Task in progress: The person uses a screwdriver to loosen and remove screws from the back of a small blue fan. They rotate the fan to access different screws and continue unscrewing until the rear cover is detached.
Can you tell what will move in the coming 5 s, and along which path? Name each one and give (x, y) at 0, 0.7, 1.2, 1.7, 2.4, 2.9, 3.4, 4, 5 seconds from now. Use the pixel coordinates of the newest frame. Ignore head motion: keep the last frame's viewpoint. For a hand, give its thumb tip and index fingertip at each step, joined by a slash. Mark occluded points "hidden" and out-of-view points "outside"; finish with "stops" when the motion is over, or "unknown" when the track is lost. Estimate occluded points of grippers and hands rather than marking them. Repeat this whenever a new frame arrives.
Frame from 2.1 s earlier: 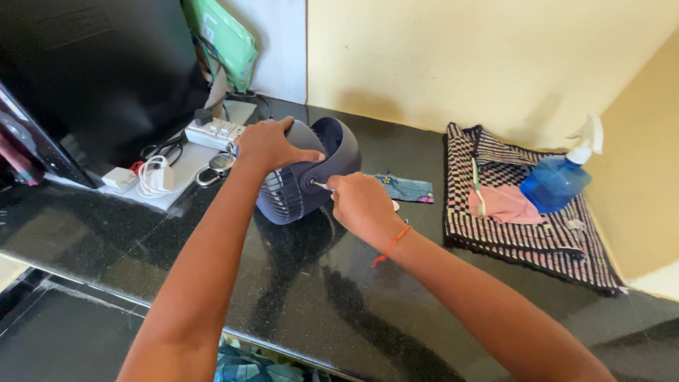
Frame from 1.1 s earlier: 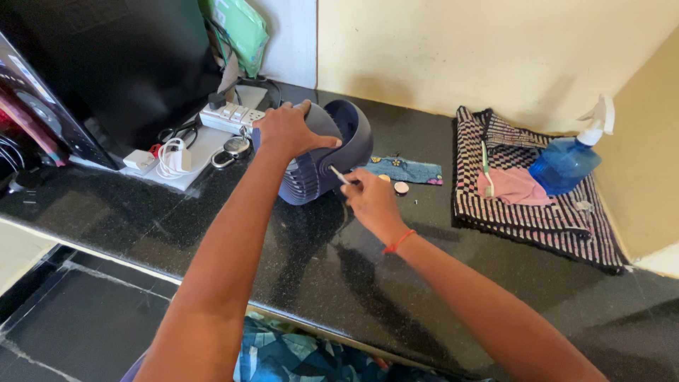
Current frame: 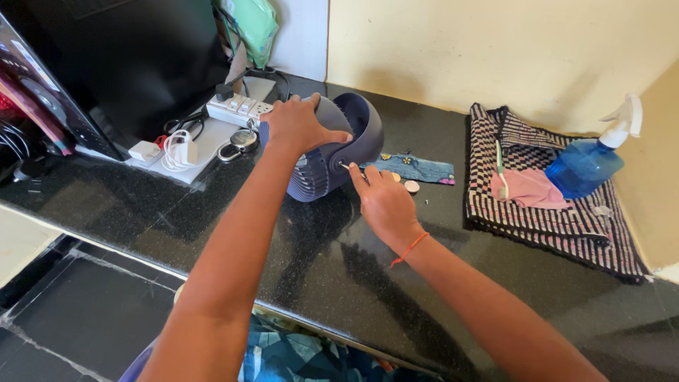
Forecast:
clear-handled screwdriver: (353, 171) (372, 192) (357, 180) (349, 167) (346, 165) (359, 175) (354, 176) (352, 174) (346, 168)
right hand: (368, 193)/(353, 164) (360, 180)/(354, 178) (357, 182)/(351, 180) (370, 183)/(355, 162) (359, 174)/(352, 165) stops

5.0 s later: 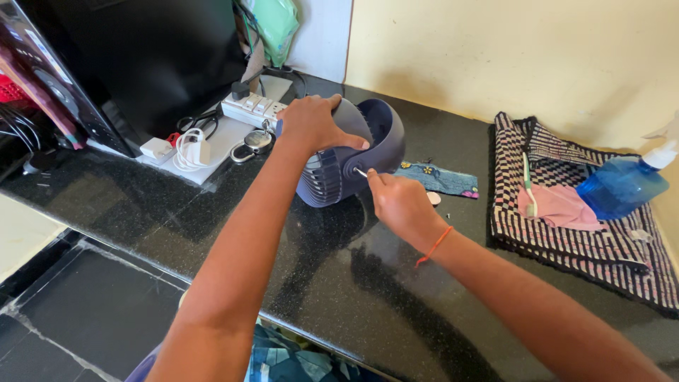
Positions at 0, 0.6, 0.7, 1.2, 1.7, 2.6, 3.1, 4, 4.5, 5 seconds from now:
clear-handled screwdriver: (365, 175) (365, 174) (366, 177) (390, 203) (366, 177) (377, 188) (374, 196) (372, 195) stops
left hand: (363, 152)/(334, 97) (365, 152)/(337, 95) (364, 153)/(336, 95) (365, 153)/(337, 97) (364, 155)/(340, 98) (351, 174)/(338, 94) stops
right hand: (375, 186)/(371, 172) (372, 184)/(371, 175) (378, 188)/(368, 177) (372, 188)/(373, 195) (379, 192)/(381, 190) (380, 199)/(372, 183) (374, 202)/(369, 182) (374, 198)/(363, 184) (378, 199)/(367, 184) (377, 198)/(369, 181)

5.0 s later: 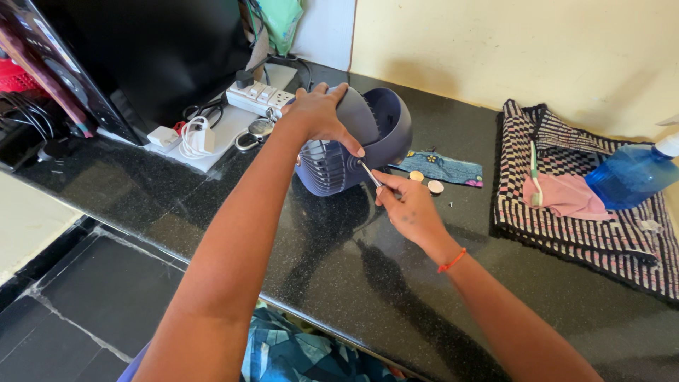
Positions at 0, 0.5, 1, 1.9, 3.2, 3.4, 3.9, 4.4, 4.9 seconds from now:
small blue fan: (353, 140) (351, 139) (352, 140) (352, 138) (354, 148) (354, 158) (347, 155) stops
clear-handled screwdriver: (376, 181) (377, 182) (369, 168) (384, 197) (413, 155) (400, 163) (385, 162) (363, 202) (360, 198)
left hand: (353, 160)/(342, 84) (353, 161)/(341, 85) (352, 162)/(343, 83) (355, 160)/(343, 84) (350, 175)/(352, 94) (345, 190)/(344, 110) (343, 167)/(324, 107) stops
right hand: (379, 189)/(371, 172) (379, 190)/(372, 169) (398, 193)/(375, 164) (376, 200)/(372, 204) (413, 167)/(415, 163) (400, 176)/(403, 165) (383, 176)/(388, 166) (362, 210)/(361, 189) (361, 207)/(361, 186)

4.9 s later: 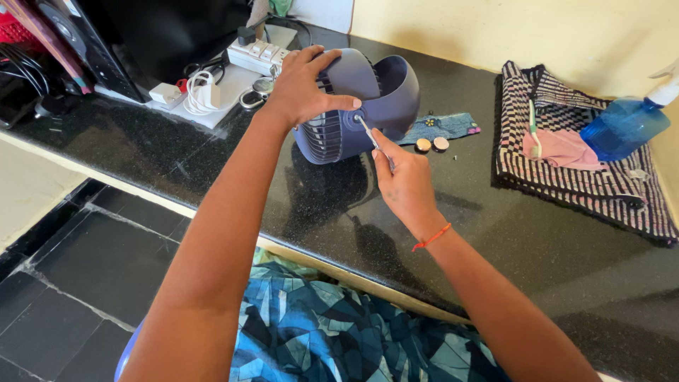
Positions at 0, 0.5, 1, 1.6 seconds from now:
clear-handled screwdriver: (375, 142) (374, 138) (374, 113) (377, 118)
right hand: (376, 151)/(375, 131) (376, 149)/(374, 131) (409, 134)/(377, 109) (392, 141)/(373, 114)

